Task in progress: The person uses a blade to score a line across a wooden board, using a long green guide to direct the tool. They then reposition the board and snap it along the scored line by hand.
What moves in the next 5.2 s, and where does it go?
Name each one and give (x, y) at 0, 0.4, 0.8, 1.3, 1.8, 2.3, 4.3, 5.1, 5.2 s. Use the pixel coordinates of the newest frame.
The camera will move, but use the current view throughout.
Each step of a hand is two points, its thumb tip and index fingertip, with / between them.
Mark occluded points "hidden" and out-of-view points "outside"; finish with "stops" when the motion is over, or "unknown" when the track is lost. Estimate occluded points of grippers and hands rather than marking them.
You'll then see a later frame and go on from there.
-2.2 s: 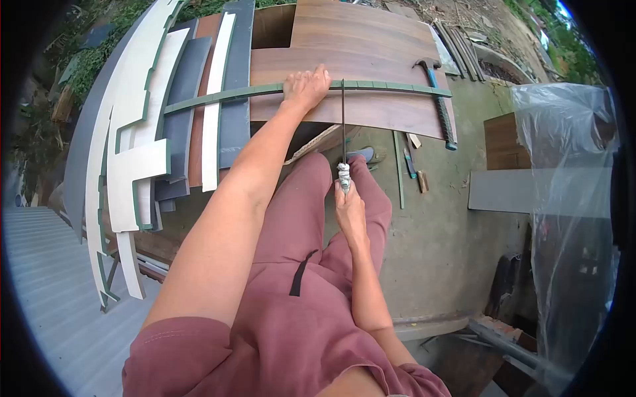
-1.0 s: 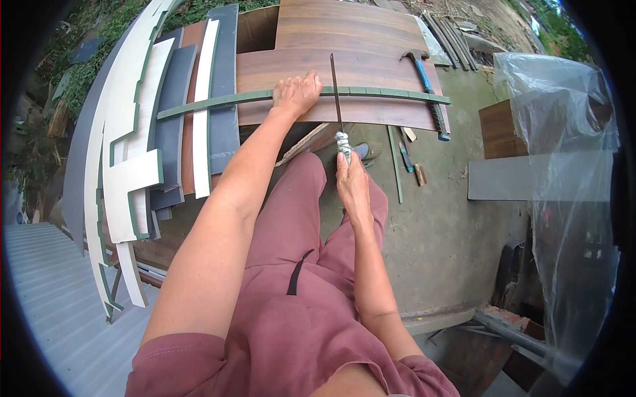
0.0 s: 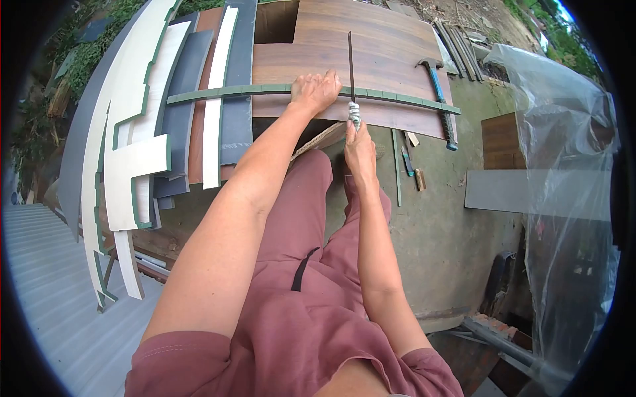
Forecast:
hand saw blade with cloth-wrapped handle: (353, 89) (352, 111) (351, 122) (351, 119) (353, 109) (353, 96) hidden (354, 145) (352, 156)
long green notched strip: (316, 89) (315, 90) (314, 90) (315, 90) (317, 90) (315, 89) hidden (271, 91) (271, 93)
right hand: (352, 123)/(355, 126) (350, 149)/(353, 152) (348, 161)/(351, 163) (349, 162)/(351, 165) (350, 146)/(352, 149) (350, 132)/(353, 138) unknown

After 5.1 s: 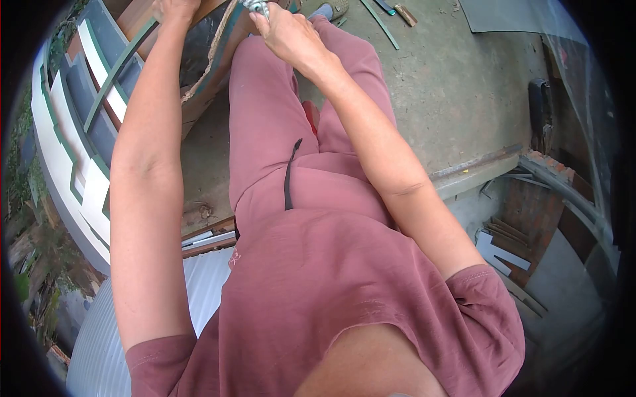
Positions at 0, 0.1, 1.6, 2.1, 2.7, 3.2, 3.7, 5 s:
hand saw blade with cloth-wrapped handle: (252, 4) (258, 16) hidden hidden outside outside (243, 19) outside
long green notched strip: (137, 38) (140, 38) (137, 41) (137, 41) (146, 31) (149, 26) (153, 21) outside
right hand: (256, 21)/(270, 20) (269, 41)/(281, 39) outside/(256, 1) (245, 6)/(259, 6) (240, 1)/(255, 2) (246, 11)/(260, 10) (258, 54)/(269, 49) (253, 17)/(261, 3)

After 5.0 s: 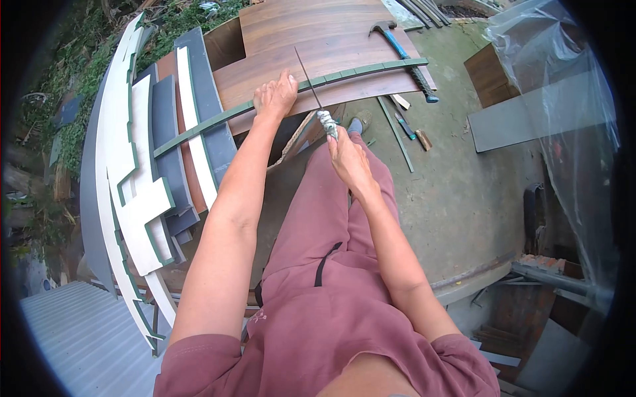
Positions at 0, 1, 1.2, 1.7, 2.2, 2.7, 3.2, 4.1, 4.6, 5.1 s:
hand saw blade with cloth-wrapped handle: (316, 97) (312, 88) (314, 95) (311, 86) (308, 81) (312, 85) (314, 90) (318, 98) (318, 98) hidden
right hand: (332, 140)/(337, 130) (323, 128)/(328, 126) (324, 137)/(328, 128) (322, 127)/(326, 122) (320, 118)/(325, 119) (323, 126)/(326, 124) (324, 131)/(327, 124) (364, 133)/(376, 125) (437, 102)/(434, 104) (426, 91)/(423, 97)

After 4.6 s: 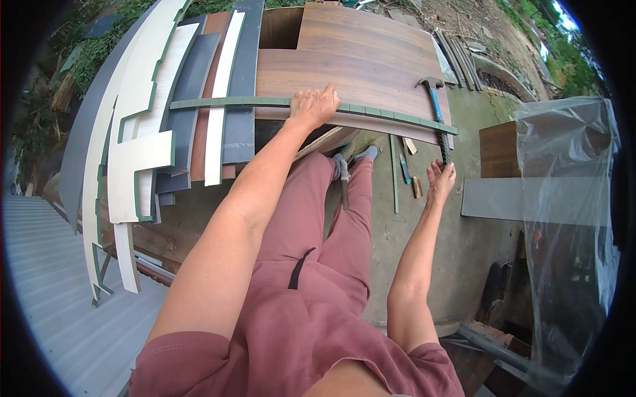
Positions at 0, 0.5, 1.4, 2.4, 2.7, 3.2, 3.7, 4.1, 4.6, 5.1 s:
hand saw blade with cloth-wrapped handle: (344, 181) hidden hidden (334, 196) (368, 209) (378, 209) (349, 178) (354, 133) (350, 124) (348, 144)
long green notched strip: (314, 104) (321, 96) (351, 99) (325, 95) (319, 97) (318, 97) (316, 97) stops
left hand: (332, 94)/(331, 87) (333, 87)/(330, 82) (333, 81)/(330, 73) (328, 85)/(332, 74) (332, 84)/(329, 77) (333, 85)/(327, 86) stops
right hand: (450, 162)/(447, 161) (446, 148)/(440, 152) (301, 164)/(301, 163) (337, 202)/(338, 202) (389, 239)/(393, 235) (375, 242)/(370, 243) (342, 222)/(347, 217) (347, 174)/(355, 170) (347, 164)/(356, 163) (343, 188)/(351, 180)

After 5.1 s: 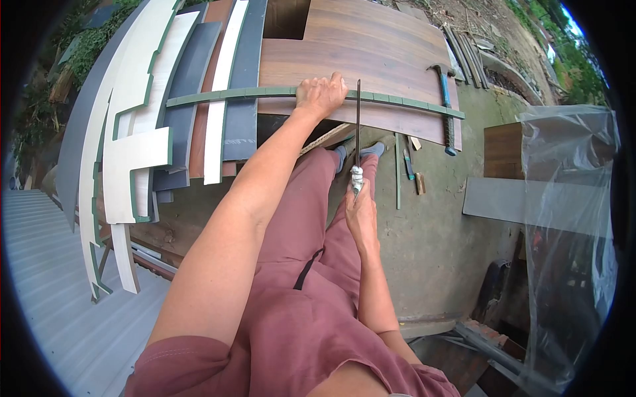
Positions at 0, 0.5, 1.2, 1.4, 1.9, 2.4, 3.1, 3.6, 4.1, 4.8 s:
hand saw blade with cloth-wrapped handle: (358, 146) (358, 141) (362, 124) (359, 92) (359, 93) (360, 103) stops
right hand: (349, 190)/(358, 182) (352, 179)/(358, 173) (357, 165)/(363, 160) (355, 128)/(361, 126) (356, 128)/(362, 129) (357, 141)/(361, 139) (356, 138)/(359, 137) (357, 133)/(361, 131) (357, 133)/(362, 127) (357, 138)/(362, 134)

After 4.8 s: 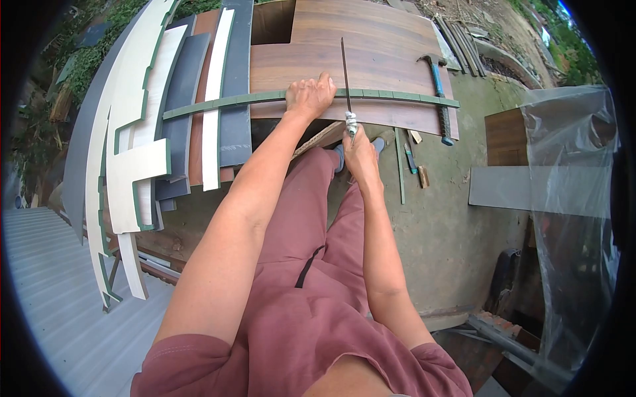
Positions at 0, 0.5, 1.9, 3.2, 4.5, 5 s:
hand saw blade with cloth-wrapped handle: (348, 96) (348, 92) (351, 142) (349, 98) (357, 130) (355, 125)
left hand: (329, 82)/(324, 81) (329, 80)/(323, 81) (330, 83)/(324, 85) (329, 82)/(324, 83) (302, 77)/(285, 91) (296, 74)/(287, 82)
right hand: (348, 135)/(353, 130) (348, 131)/(351, 127) (348, 179)/(352, 173) (348, 133)/(350, 129) (363, 179)/(369, 166) (352, 174)/(364, 159)

